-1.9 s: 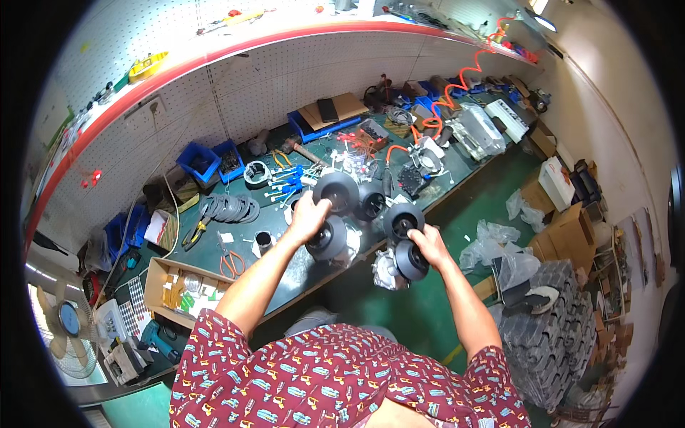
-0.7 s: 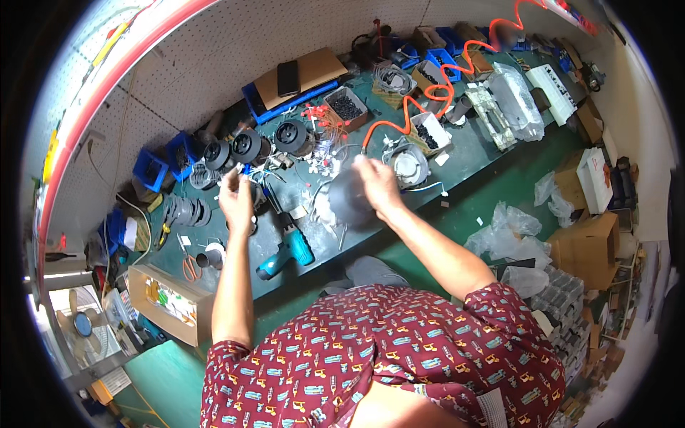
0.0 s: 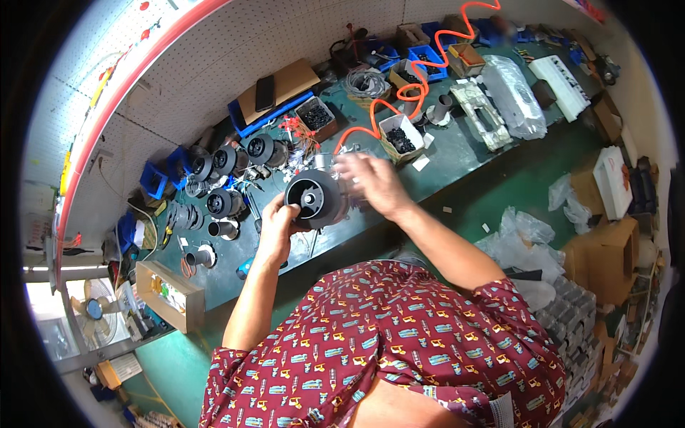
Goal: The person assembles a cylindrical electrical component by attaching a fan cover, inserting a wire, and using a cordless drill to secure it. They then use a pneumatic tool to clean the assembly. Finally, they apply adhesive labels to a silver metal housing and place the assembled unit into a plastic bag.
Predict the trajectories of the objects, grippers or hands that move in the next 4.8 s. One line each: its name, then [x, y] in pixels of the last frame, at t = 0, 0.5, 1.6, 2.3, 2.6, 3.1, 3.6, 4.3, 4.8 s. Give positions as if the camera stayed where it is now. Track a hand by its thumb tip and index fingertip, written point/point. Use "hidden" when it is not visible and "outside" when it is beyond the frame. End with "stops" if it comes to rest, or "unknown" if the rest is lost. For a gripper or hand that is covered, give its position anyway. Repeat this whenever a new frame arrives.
blower motor assembly with black fan: [318, 199] [368, 166] [360, 172] stops
left hand: [295, 207]/[304, 193] [332, 182]/[333, 173] [349, 207]/[339, 205] [339, 186]/[339, 181] [341, 184]/[342, 182] [346, 176]/[341, 170] [340, 173]/[343, 174] [326, 133]/[328, 130] [332, 97]/[330, 95]
right hand: [350, 156]/[339, 165] [394, 179]/[390, 178] [381, 190]/[384, 185] [375, 168]/[373, 163] [374, 168]/[374, 164] [365, 154]/[362, 158] [365, 156]/[363, 163] [433, 174]/[431, 175] [381, 87]/[373, 94]

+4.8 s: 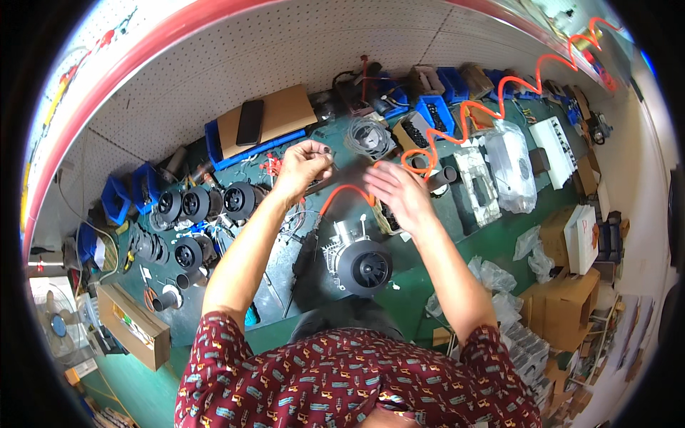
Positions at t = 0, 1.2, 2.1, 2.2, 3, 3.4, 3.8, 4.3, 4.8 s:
left hand: [330, 158]/[328, 154] [332, 281]/[329, 276] [309, 307]/[304, 297] [306, 308]/[302, 299] [375, 212]/[376, 198] [334, 205]/[335, 207] [326, 242]/[327, 247] [329, 245]/[328, 242] [316, 252]/[321, 242]
right hand: [393, 163]/[380, 166] [395, 235]/[399, 235] [359, 227]/[358, 229] [358, 227]/[357, 229] [384, 186]/[370, 179] [401, 201]/[393, 192] [406, 264]/[400, 258] [389, 272]/[385, 264] [379, 267]/[373, 262]

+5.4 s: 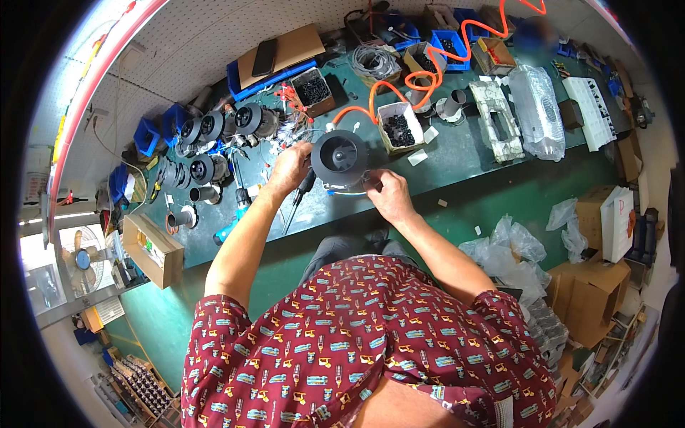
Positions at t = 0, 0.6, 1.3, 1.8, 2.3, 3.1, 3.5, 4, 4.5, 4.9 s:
teal cordless drill: [237, 217] [237, 217] [251, 226] [197, 211] [256, 112] [298, 100] [294, 108] [212, 164] [230, 185] [252, 179]
left hand: [311, 160]/[314, 153] [329, 160]/[328, 151] [241, 238]/[238, 218] [211, 225]/[208, 226] [270, 140]/[262, 127] [300, 129]/[302, 111] [297, 137]/[297, 114] [223, 193]/[224, 165] [238, 216]/[237, 191] [250, 209]/[250, 184]
right hand: [367, 184]/[369, 175] [377, 182]/[380, 174] [356, 181]/[367, 156] [329, 189]/[355, 147] [330, 185]/[355, 150] [330, 185]/[355, 149] [328, 184]/[353, 150] [337, 181]/[364, 151] [340, 177]/[363, 150] [344, 177]/[364, 149]

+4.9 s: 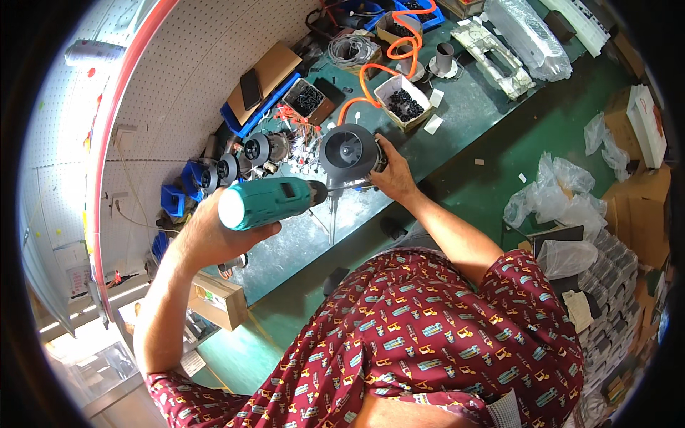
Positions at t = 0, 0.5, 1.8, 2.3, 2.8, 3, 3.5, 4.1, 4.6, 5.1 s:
blower motor assembly with black fan: [351, 154] [345, 159] [343, 155] [361, 154] [364, 155] [361, 165] [373, 150] [382, 144] stops
teal cordless drill: [268, 203] [279, 190] [307, 205] [331, 147] [347, 140] [327, 134] [243, 205] [248, 203] [290, 113] [215, 112]
left hand: [276, 232]/[269, 208] [279, 221]/[263, 192] [307, 224]/[298, 208] [323, 182]/[317, 149] [335, 176]/[329, 147] [323, 171]/[326, 139] [264, 224]/[256, 198] [266, 222]/[261, 202] [266, 159]/[275, 149] [240, 170]/[244, 148]
right hand: [366, 169]/[376, 135] [358, 173]/[374, 137] [356, 173]/[371, 138] [355, 174]/[368, 141] [357, 174]/[369, 140] [362, 172]/[371, 138] [376, 172]/[379, 144] [384, 172]/[384, 143] [391, 171]/[387, 146] [385, 169]/[385, 142]

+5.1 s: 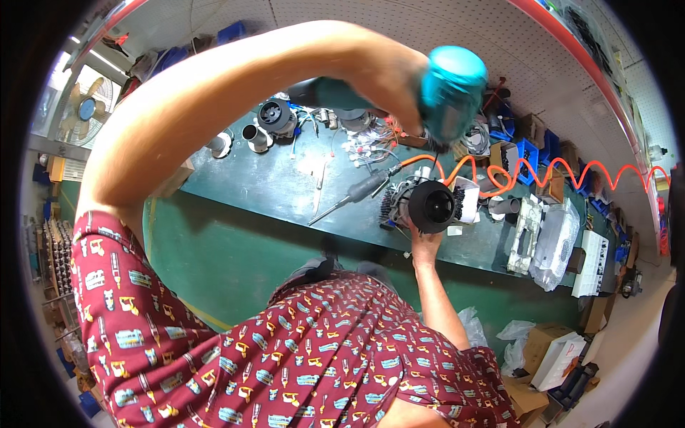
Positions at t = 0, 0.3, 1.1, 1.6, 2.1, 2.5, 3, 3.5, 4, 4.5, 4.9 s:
blower motor assembly with black fan: [426, 207] [423, 207] [415, 208] [405, 202] [395, 197] [393, 198] [393, 197] [390, 196] [397, 195] [411, 189] [413, 189]
teal cordless drill: [449, 91] [302, 192] [281, 196] stops
black pneumatic screwdriver with orange coiled hose: [366, 187] [366, 187] [379, 180] [461, 141] [573, 181] [563, 198] [570, 219] [581, 226] [567, 221] [494, 247] [469, 242]
left hand: [405, 141]/[413, 126] [276, 200]/[294, 176] [365, 195]/[360, 178] [392, 146]/[393, 126] [497, 133]/[501, 108] [471, 149]/[473, 124] [469, 167]/[474, 143] [478, 174]/[482, 161] [488, 169]/[494, 160] [422, 178]/[426, 162] [412, 178]/[412, 164]
right hand: [406, 222]/[425, 207] [405, 223]/[426, 209] [406, 225]/[428, 209] [395, 220]/[426, 203] [392, 214]/[422, 202] [391, 215]/[422, 204] [391, 214]/[421, 202] [388, 215]/[420, 202] [393, 214]/[424, 201] [401, 208]/[430, 196] [402, 208]/[429, 195]

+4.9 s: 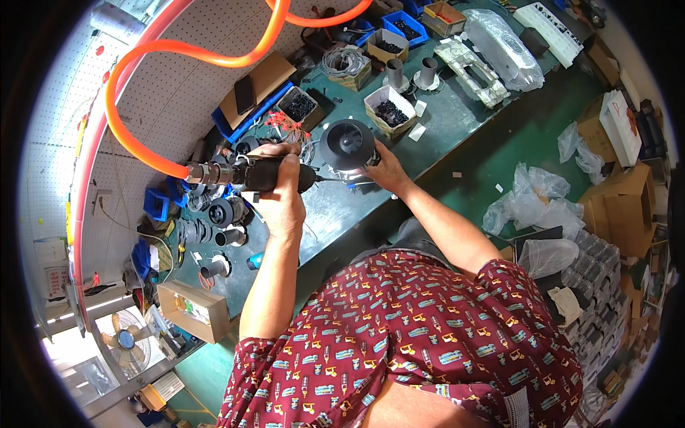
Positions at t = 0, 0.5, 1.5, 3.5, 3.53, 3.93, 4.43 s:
blower motor assembly with black fan: [348, 148] [346, 148] [349, 154] [366, 161] [366, 160] [365, 155] [364, 149]
black pneumatic screwdriver with orange coiled hose: [270, 174] [274, 179] [300, 163] [355, 121] [353, 122] [367, 120] [249, 121]
left hand: [291, 158]/[277, 151] [293, 162]/[276, 155] [334, 155]/[323, 147] [391, 127]/[384, 115] [389, 127]/[382, 115] [396, 127]/[393, 116] [281, 112]/[280, 107]

